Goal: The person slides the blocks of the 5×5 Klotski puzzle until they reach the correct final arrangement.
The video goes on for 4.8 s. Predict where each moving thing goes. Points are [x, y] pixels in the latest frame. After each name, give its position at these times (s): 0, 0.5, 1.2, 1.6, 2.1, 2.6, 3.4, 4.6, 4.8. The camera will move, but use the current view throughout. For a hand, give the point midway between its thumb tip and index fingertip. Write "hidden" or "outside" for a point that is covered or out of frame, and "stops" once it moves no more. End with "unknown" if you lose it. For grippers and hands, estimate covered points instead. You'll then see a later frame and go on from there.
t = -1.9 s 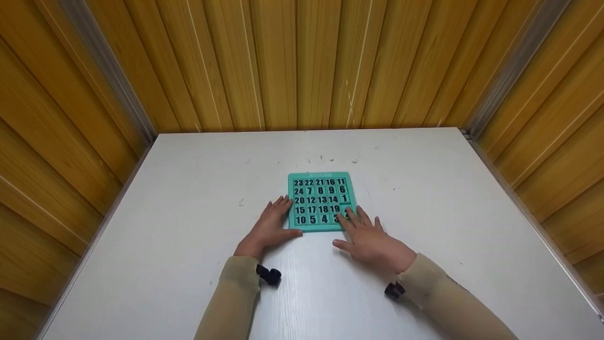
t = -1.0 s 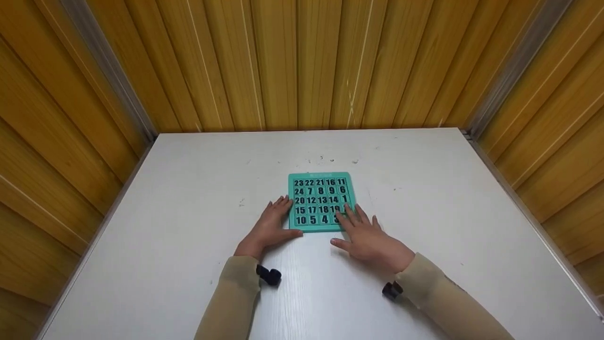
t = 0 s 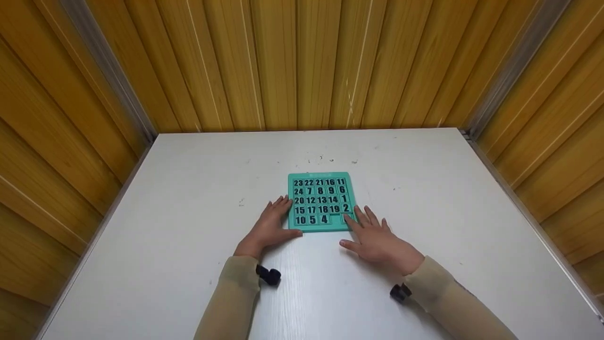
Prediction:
teal number 4 tile: [324, 219] [324, 219] hidden hidden [336, 219] [336, 219] [336, 219] hidden hidden

